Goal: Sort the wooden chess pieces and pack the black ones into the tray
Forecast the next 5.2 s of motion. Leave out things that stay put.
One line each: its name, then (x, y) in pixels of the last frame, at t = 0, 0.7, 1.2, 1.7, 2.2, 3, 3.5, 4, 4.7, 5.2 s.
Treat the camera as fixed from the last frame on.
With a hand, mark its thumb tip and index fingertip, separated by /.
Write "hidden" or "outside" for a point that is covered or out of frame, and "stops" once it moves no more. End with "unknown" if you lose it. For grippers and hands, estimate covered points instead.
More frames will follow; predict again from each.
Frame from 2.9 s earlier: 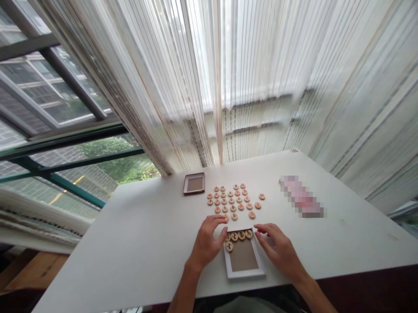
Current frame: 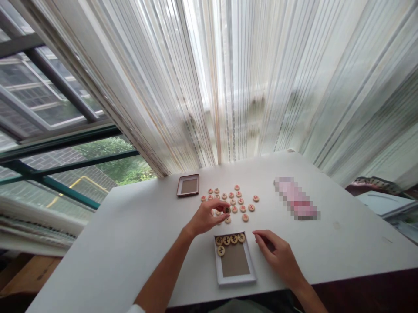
round wooden chess piece with black character: (227, 210) (229, 240) (234, 245) (233, 241) (244, 233) (247, 234) (249, 237) (243, 240) (229, 249) (222, 263)
left hand: (229, 216)/(230, 206) (230, 246)/(234, 231) (236, 252)/(239, 237) (235, 250)/(237, 235) (213, 243)/(216, 236) (218, 250)/(219, 247) (216, 246)/(218, 246) (212, 244)/(216, 242) (211, 248)/(213, 241) (212, 249)/(214, 241)
right hand: (258, 238)/(254, 235) (257, 241)/(254, 237) (243, 248)/(239, 240) (238, 246)/(236, 238) (246, 235)/(243, 228) (248, 238)/(246, 232) (249, 237)/(248, 232) (244, 244)/(244, 234) (235, 254)/(224, 247) (224, 270)/(219, 260)

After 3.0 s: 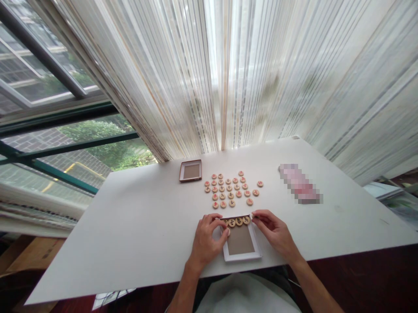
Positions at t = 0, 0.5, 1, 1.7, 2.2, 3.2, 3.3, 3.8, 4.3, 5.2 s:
round wooden chess piece with black character: (254, 217) (256, 218) (251, 221) (239, 229) (231, 241) stops
left hand: (226, 230)/(227, 228) (223, 227)/(226, 227) (220, 226)/(223, 224) (219, 229)/(220, 222) (219, 230)/(221, 222) (219, 229)/(221, 223) (219, 229)/(221, 223) (219, 229)/(221, 223) (219, 229)/(221, 223) (217, 202)/(219, 199)
right hand: (256, 220)/(253, 214) (257, 218)/(255, 214) (252, 225)/(251, 216) (244, 234)/(233, 228) (232, 248)/(227, 239) (231, 248)/(228, 246) (231, 246)/(228, 244) (229, 246)/(226, 243) (231, 248)/(224, 242) (267, 221)/(264, 219)

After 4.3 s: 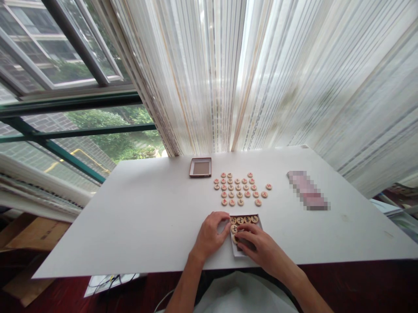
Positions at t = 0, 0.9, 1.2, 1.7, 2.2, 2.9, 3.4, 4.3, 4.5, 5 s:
left hand: (229, 224)/(232, 219) (229, 198)/(232, 195) (236, 181)/(238, 178) (243, 182)/(245, 181) (230, 171)/(232, 169) (234, 175)/(234, 173) (232, 181)/(233, 179) (235, 195)/(235, 194) stops
right hand: (241, 243)/(234, 237) (276, 222)/(272, 219) (278, 221)/(273, 219) stops

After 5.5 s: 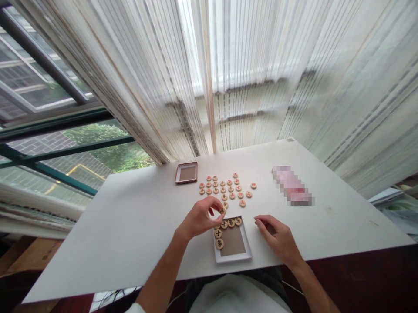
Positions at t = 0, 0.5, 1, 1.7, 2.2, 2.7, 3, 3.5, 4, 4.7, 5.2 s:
round wooden chess piece with black character: (223, 211) (234, 226) (231, 241) (251, 223) (251, 225) (248, 222) (248, 227) (248, 228) (248, 232) (247, 230) (220, 246)
left hand: (222, 216)/(222, 212) (236, 237)/(236, 232) (229, 247)/(230, 237) (216, 242)/(220, 234) (218, 246)/(221, 237) (216, 244)/(221, 238) (216, 245)/(221, 238) (215, 242)/(220, 235) (217, 242)/(218, 232) (212, 239)/(215, 233) (221, 249)/(221, 242)
right hand: (258, 222)/(255, 220) (237, 231)/(235, 226) (232, 248)/(229, 236) (251, 225)/(250, 218) (249, 229)/(250, 221) (249, 228)/(248, 219) (249, 228)/(248, 222) (251, 226)/(248, 221) (249, 231)/(246, 226) (245, 236)/(245, 224) (228, 249)/(220, 247)

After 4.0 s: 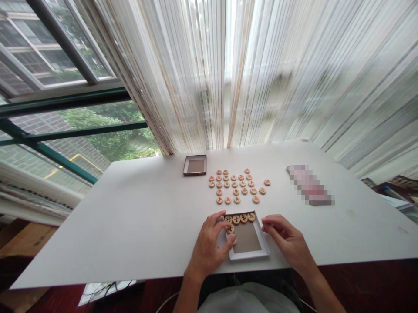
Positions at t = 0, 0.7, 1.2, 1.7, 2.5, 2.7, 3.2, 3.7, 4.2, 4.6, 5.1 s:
round wooden chess piece with black character: (265, 228) (264, 225) (237, 239) (244, 239) (234, 252) stops
left hand: (230, 236)/(232, 226) (226, 232)/(230, 226) (238, 242)/(238, 235) (231, 238)/(235, 233) (223, 242)/(232, 236) stops
right hand: (266, 226)/(263, 222) (263, 231)/(262, 219) (247, 243)/(238, 240) (246, 242)/(241, 237) (234, 250)/(233, 253) (235, 249)/(235, 255) (237, 243)/(236, 249) (237, 237)/(232, 238) (237, 248)/(241, 249) (237, 244)/(238, 246) (246, 236)/(244, 233)

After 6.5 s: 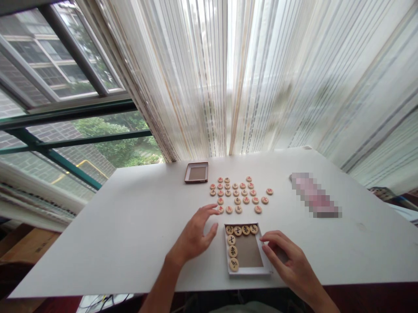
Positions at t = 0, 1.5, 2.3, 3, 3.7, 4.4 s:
round wooden chess piece with black character: (213, 193) (212, 194) (210, 191) (222, 192) (238, 202) (238, 203)
left hand: (215, 224)/(222, 215) (213, 198)/(215, 191) (213, 194)/(213, 188) (224, 194)/(226, 186) (238, 205)/(237, 200) (237, 208)/(238, 198)
right hand: (265, 245)/(261, 242) (274, 245)/(266, 242) (274, 235)/(270, 233) (247, 195)/(244, 192) (242, 207)/(238, 199) (242, 207)/(237, 198)

